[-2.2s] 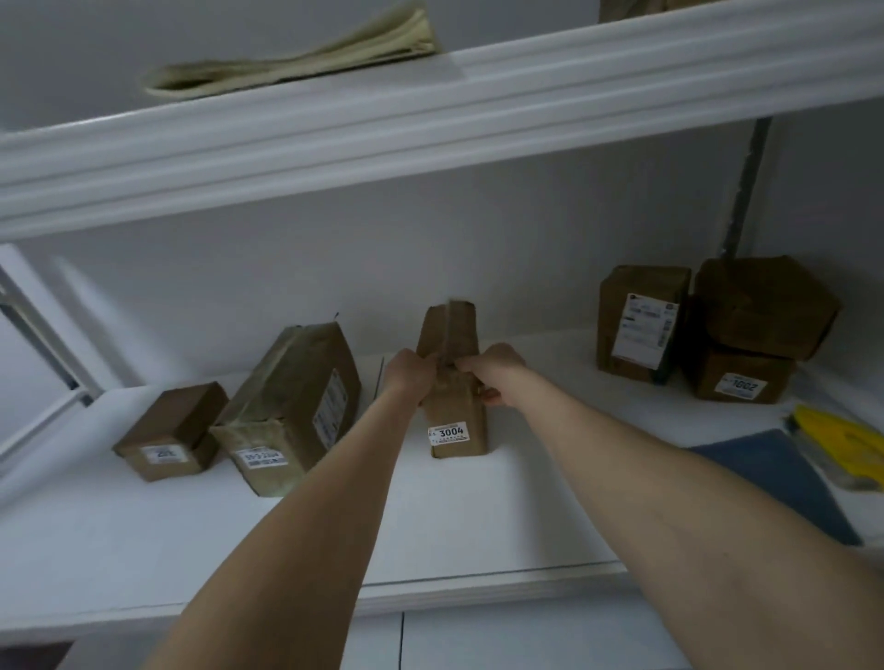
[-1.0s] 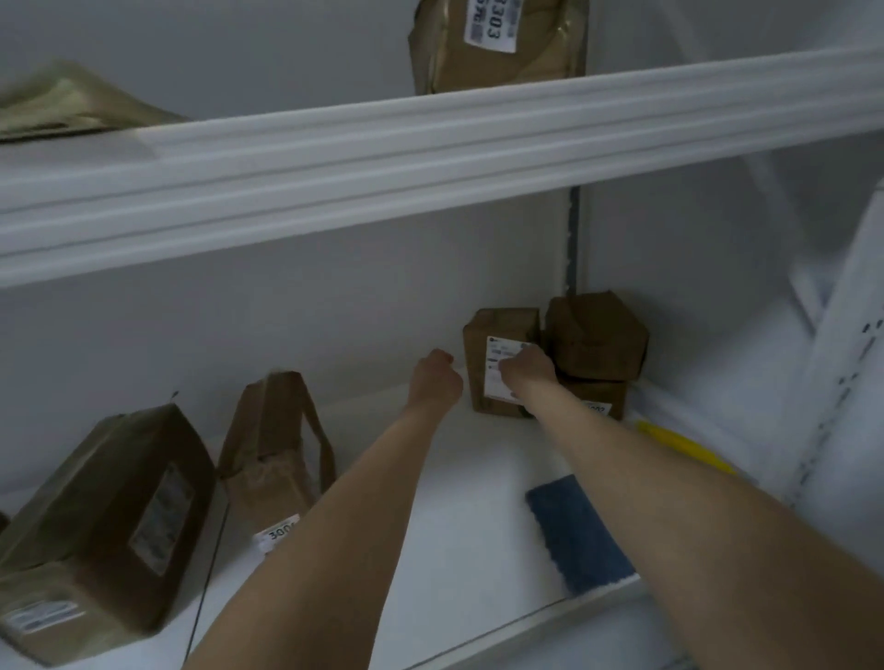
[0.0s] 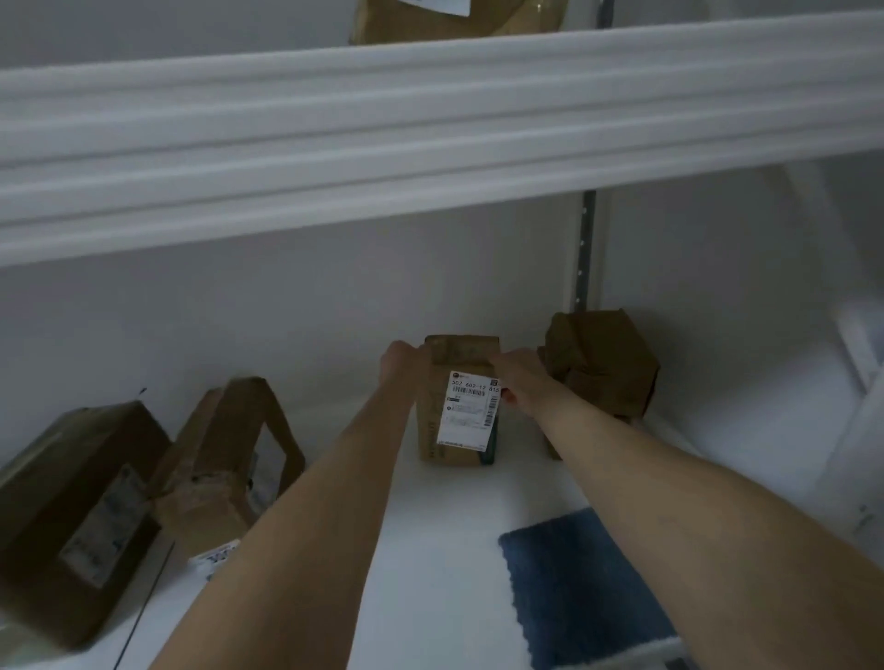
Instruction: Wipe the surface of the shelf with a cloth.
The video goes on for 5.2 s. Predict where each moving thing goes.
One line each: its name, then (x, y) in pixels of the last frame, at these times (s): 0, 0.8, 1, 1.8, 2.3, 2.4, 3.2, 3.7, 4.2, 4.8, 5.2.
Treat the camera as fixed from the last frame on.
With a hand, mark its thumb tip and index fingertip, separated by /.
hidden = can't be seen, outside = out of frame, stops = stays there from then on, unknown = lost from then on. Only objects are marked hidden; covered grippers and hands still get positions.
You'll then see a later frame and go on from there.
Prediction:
cardboard box with large white shipping label: (460, 401) (385, 445) (376, 442) stops
crumpled plain cardboard box: (602, 359) (602, 359) (602, 359) (584, 350) (574, 358) (573, 357) (533, 373) (542, 367) (463, 321) (323, 334) (266, 351)
cardboard box labeled 1002: (555, 439) (555, 439) (555, 439) (555, 439) (582, 433) (583, 433) (552, 458) (559, 454) (539, 427) stops
left hand: (426, 345)/(423, 363) (335, 399)/(333, 409) (407, 361)/(395, 339) (569, 371)/(552, 372) (564, 360)/(546, 378) (566, 363)/(556, 385) (535, 372)/(527, 406) (533, 367)/(523, 396) (436, 313)/(419, 338) (245, 324)/(251, 352) (217, 362)/(161, 321)
right hand: (491, 361)/(496, 371) (399, 397)/(404, 410) (447, 371)/(461, 359) (603, 352)/(651, 351) (596, 341)/(606, 363) (593, 340)/(605, 361) (566, 364)/(582, 376) (576, 355)/(590, 370) (496, 317)/(493, 336) (337, 318)/(331, 347) (239, 359)/(265, 374)

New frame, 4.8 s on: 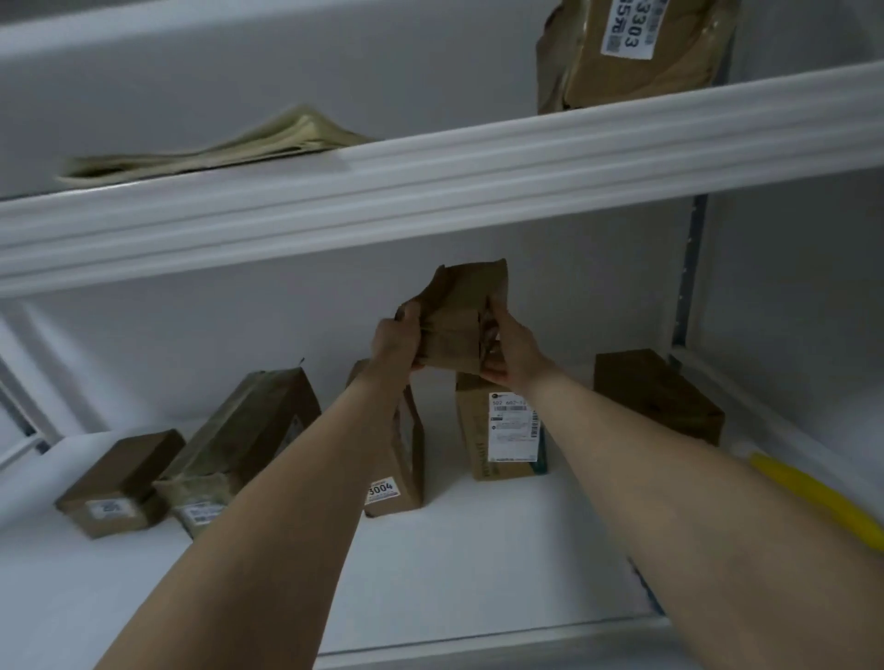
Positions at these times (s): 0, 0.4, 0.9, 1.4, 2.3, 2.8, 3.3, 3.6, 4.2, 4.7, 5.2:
crumpled plain cardboard box: (460, 315) (402, 329) (390, 340) (322, 365) (68, 406) (88, 427) (116, 432) (89, 434) (91, 413) (136, 459) (113, 491)
small cardboard box labeled 201: (122, 483) (122, 483) (122, 483) (122, 483) (122, 483) (122, 483) (122, 483) (58, 510) outside stops
left hand: (412, 301)/(410, 325) (396, 329)/(350, 298) (364, 313)/(350, 330) (288, 361)/(275, 367) (45, 400)/(49, 415) (34, 410)/(63, 426) (73, 460)/(80, 460) (69, 466)/(80, 466) (41, 404)/(60, 407) (131, 456)/(129, 451) (89, 488)/(101, 490)
right hand: (487, 297)/(474, 324) (411, 328)/(421, 343) (414, 322)/(416, 346) (349, 345)/(369, 353) (82, 386)/(117, 403) (108, 405)/(138, 419) (132, 419)/(153, 429) (114, 425)/(124, 436) (115, 406)/(142, 410) (167, 455)/(195, 447) (146, 478)/(174, 466)

